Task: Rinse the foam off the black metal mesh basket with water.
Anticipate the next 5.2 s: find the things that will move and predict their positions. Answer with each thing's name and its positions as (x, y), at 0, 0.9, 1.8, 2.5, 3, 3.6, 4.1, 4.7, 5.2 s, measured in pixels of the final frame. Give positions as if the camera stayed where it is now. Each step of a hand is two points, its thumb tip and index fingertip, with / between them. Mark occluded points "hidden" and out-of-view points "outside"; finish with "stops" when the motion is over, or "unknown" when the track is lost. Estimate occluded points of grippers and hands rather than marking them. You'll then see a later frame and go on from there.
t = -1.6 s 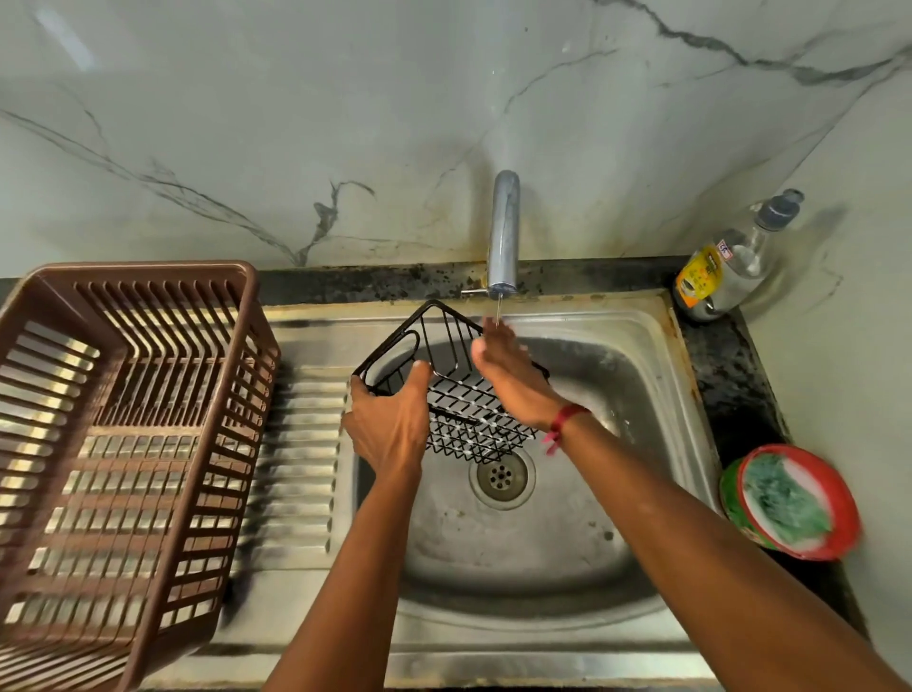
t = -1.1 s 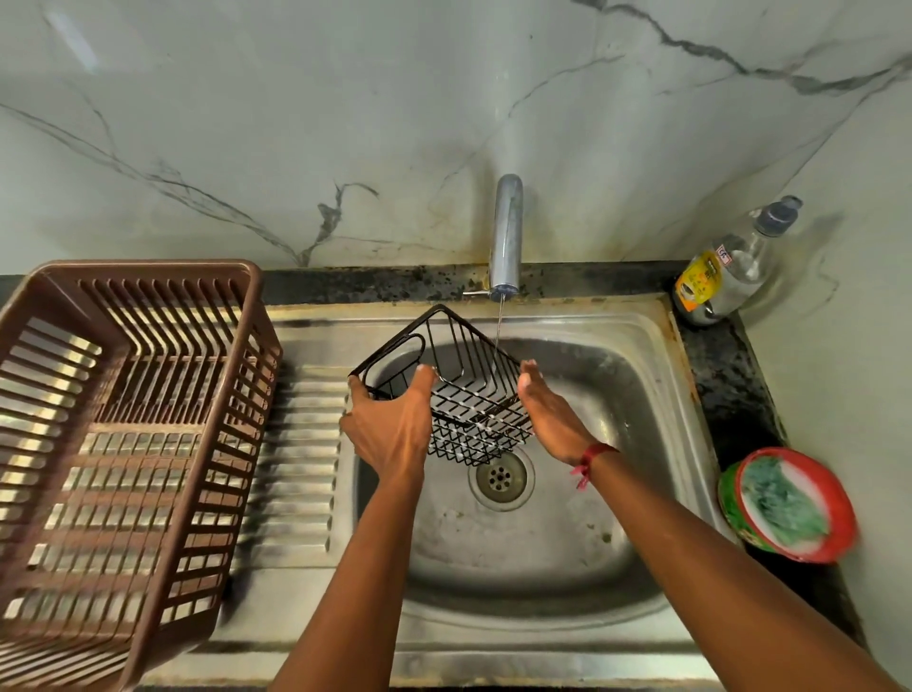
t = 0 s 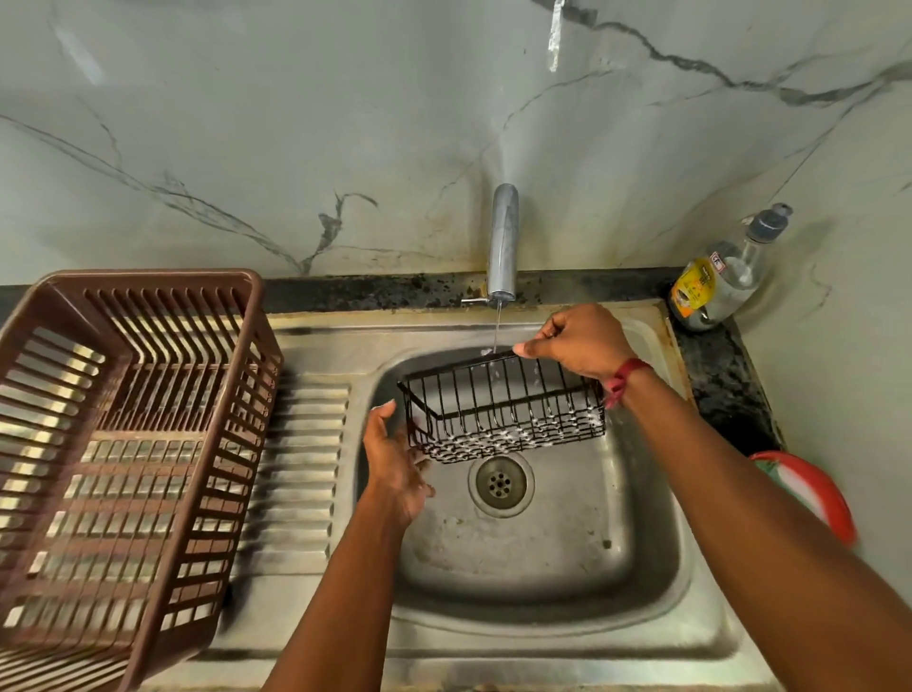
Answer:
black metal mesh basket: (502, 408) (475, 396) (485, 414) (493, 425) (496, 450) (485, 423) (493, 432) (480, 420) (479, 402)
left hand: (395, 402)/(438, 414) (454, 401)/(448, 426) (462, 405)/(453, 436) (447, 435)/(458, 440) (440, 415)/(461, 441) (467, 417)/(425, 369) (488, 446)/(460, 387) (460, 400)/(445, 404) (459, 385)/(446, 402)
right hand: (514, 348)/(536, 348) (523, 353)/(528, 318) (502, 326)/(517, 349) (477, 362)/(494, 372) (473, 411)/(494, 414) (448, 354)/(486, 364) (432, 373)/(467, 374) (458, 319)/(463, 305) (471, 454)/(482, 392)

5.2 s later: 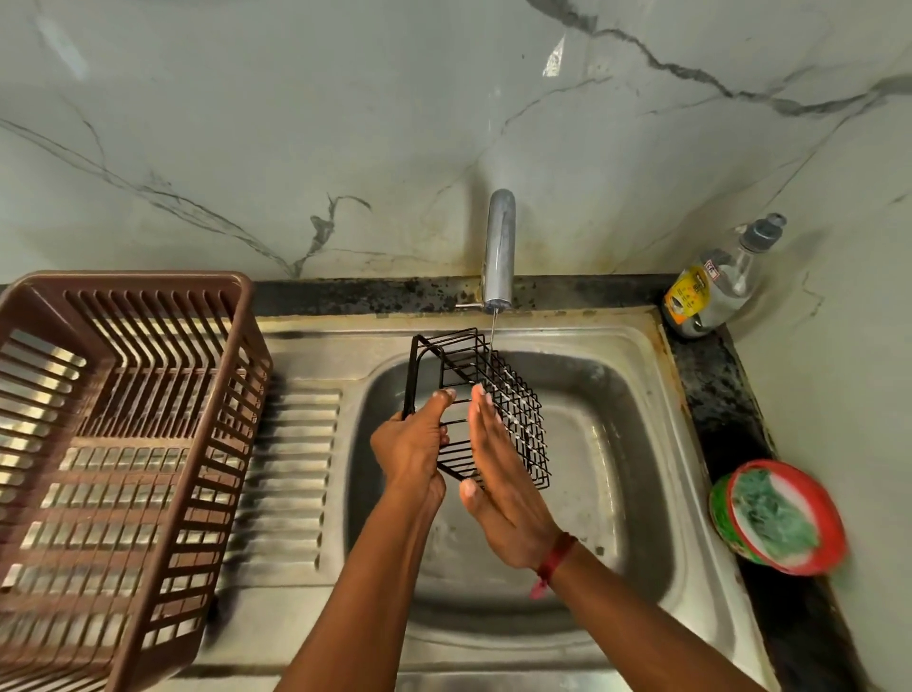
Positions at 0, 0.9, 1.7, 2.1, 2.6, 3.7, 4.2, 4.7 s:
black metal mesh basket: (473, 410) (456, 409) (455, 400) (448, 408) (434, 397) (453, 411) (457, 416) (466, 424)
left hand: (453, 392)/(440, 410) (433, 392)/(412, 406) (429, 390)/(415, 403) (425, 396)/(409, 411) (415, 386)/(397, 401) (430, 395)/(413, 408) (439, 399)/(422, 413) (454, 407)/(434, 419)
right hand: (465, 465)/(477, 400) (468, 353)/(481, 326) (445, 402)/(457, 352) (498, 435)/(507, 404) (498, 420)/(503, 398) (478, 355)/(474, 367) (488, 310)/(481, 341) (464, 323)/(466, 328)

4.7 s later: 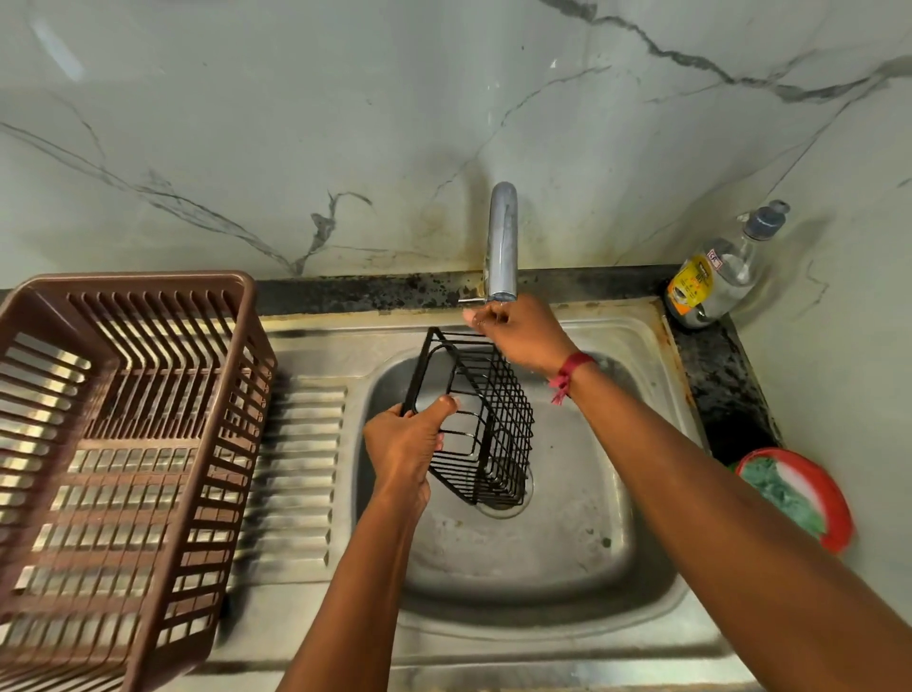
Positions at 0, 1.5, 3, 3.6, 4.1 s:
black metal mesh basket: (472, 418) (518, 469) (545, 458) (537, 460) (516, 454)
left hand: (459, 401)/(439, 414) (483, 461)/(444, 442) (488, 424)/(490, 433) (485, 432)/(470, 422) (465, 434)/(440, 412)
right hand: (468, 317)/(470, 323) (500, 409)/(500, 415) (475, 348)/(473, 359) (472, 360)/(465, 374) (481, 361)/(482, 365)

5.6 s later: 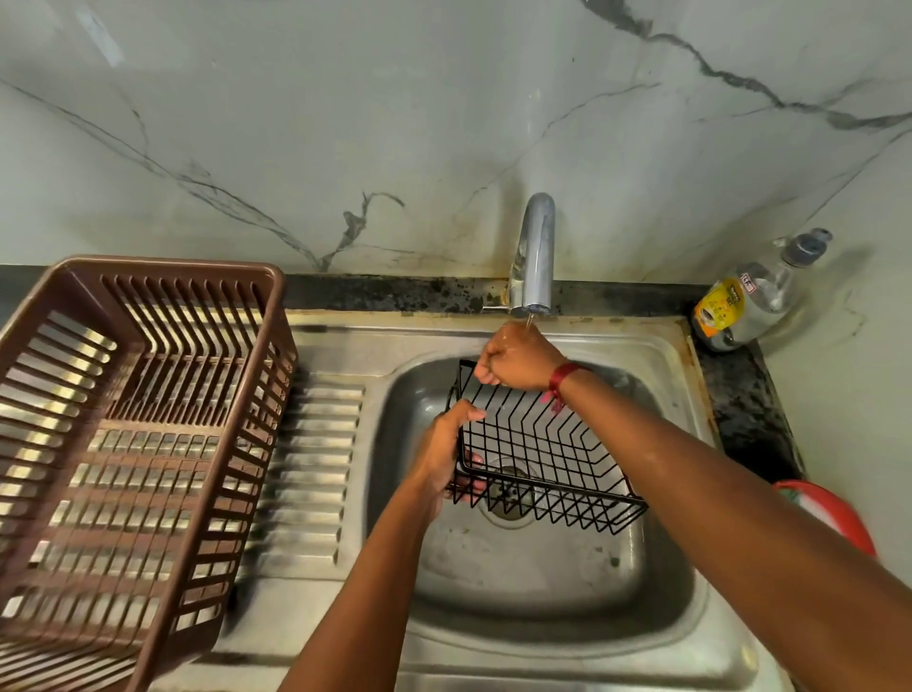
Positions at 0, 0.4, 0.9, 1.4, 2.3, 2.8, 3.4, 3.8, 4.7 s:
black metal mesh basket: (544, 452) (548, 456) (538, 455) (521, 444) (500, 437) (484, 434) (509, 457) (538, 489) (568, 497)
left hand: (481, 411)/(484, 419) (479, 418)/(479, 423) (468, 421)/(470, 421) (444, 421)/(453, 429) (421, 426)/(429, 426) (409, 447)/(411, 436) (382, 417)/(419, 443) (490, 431)/(481, 436) (500, 419)/(503, 445)
right hand: (491, 366)/(482, 374) (488, 369)/(475, 378) (492, 372)/(480, 383) (508, 374)/(496, 384) (513, 356)/(519, 389) (537, 363)/(538, 349) (551, 363)/(545, 372) (482, 366)/(478, 368) (501, 369)/(497, 388)

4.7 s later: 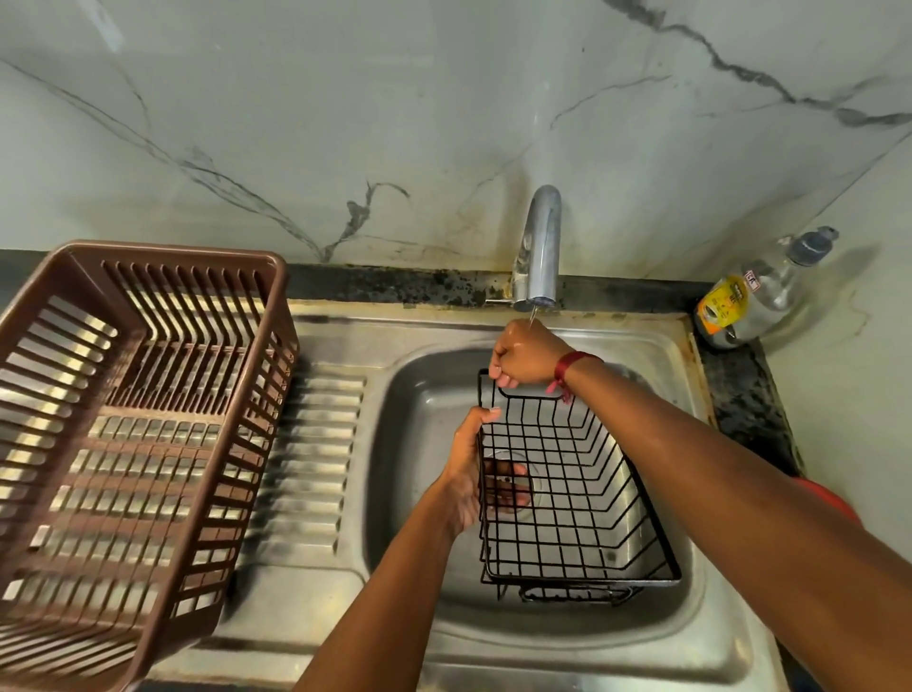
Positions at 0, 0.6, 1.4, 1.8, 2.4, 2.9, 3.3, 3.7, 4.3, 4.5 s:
black metal mesh basket: (567, 491) (537, 478) (507, 451) (533, 440) (550, 446) (531, 433) (517, 427) (501, 427) (488, 426) (487, 431)
left hand: (502, 412)/(503, 438) (479, 414)/(478, 421) (509, 420)/(422, 399) (499, 426)/(450, 394) (485, 418)/(487, 424) (468, 428)/(466, 433) (446, 429)/(446, 429) (424, 436)/(430, 419) (412, 441)/(413, 425) (427, 434)/(420, 426)
right hand: (503, 363)/(498, 381) (515, 367)/(513, 380) (519, 352)/(509, 362) (483, 364)/(482, 369) (495, 363)/(485, 376) (500, 369)/(487, 377) (514, 367)/(500, 381) (506, 369)/(504, 381) (514, 369)/(512, 366) (503, 365)/(502, 356)

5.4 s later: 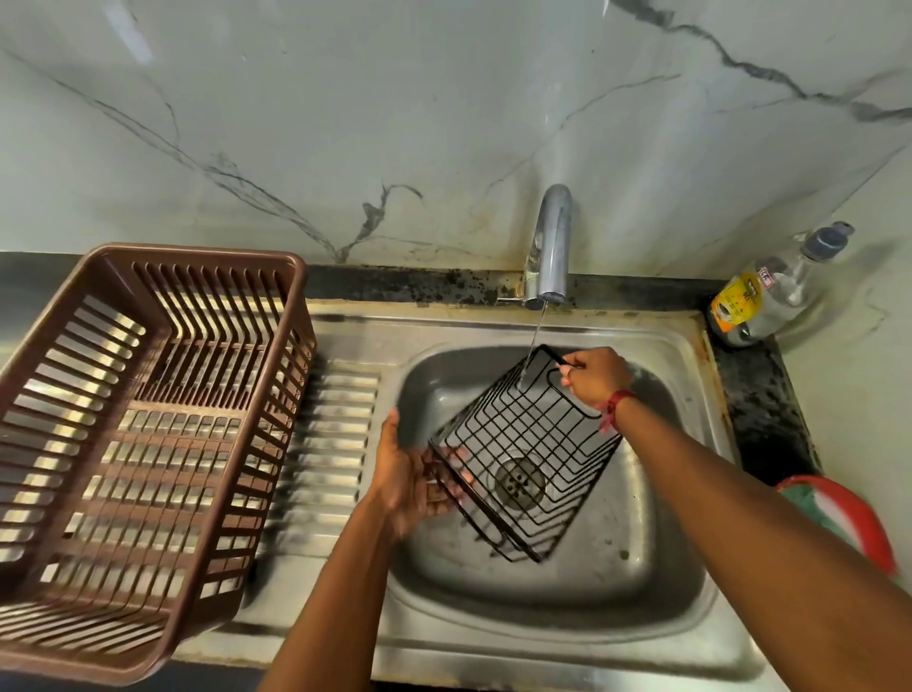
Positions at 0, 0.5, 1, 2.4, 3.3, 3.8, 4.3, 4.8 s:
black metal mesh basket: (527, 451) (550, 456) (565, 464) (532, 447) (523, 463) (569, 425) (560, 414) (548, 402)
left hand: (388, 408)/(453, 449) (504, 408)/(503, 431) (515, 420)/(516, 446) (484, 413)/(474, 407) (521, 475)/(449, 432) (528, 423)/(493, 374) (512, 424)/(484, 366) (504, 415)/(475, 353)
right hand: (562, 372)/(556, 372) (518, 340)/(510, 331) (517, 346)/(508, 358) (539, 349)/(530, 354) (539, 385)/(539, 396) (500, 383)/(520, 340) (496, 398)/(514, 345) (488, 447)/(482, 391)

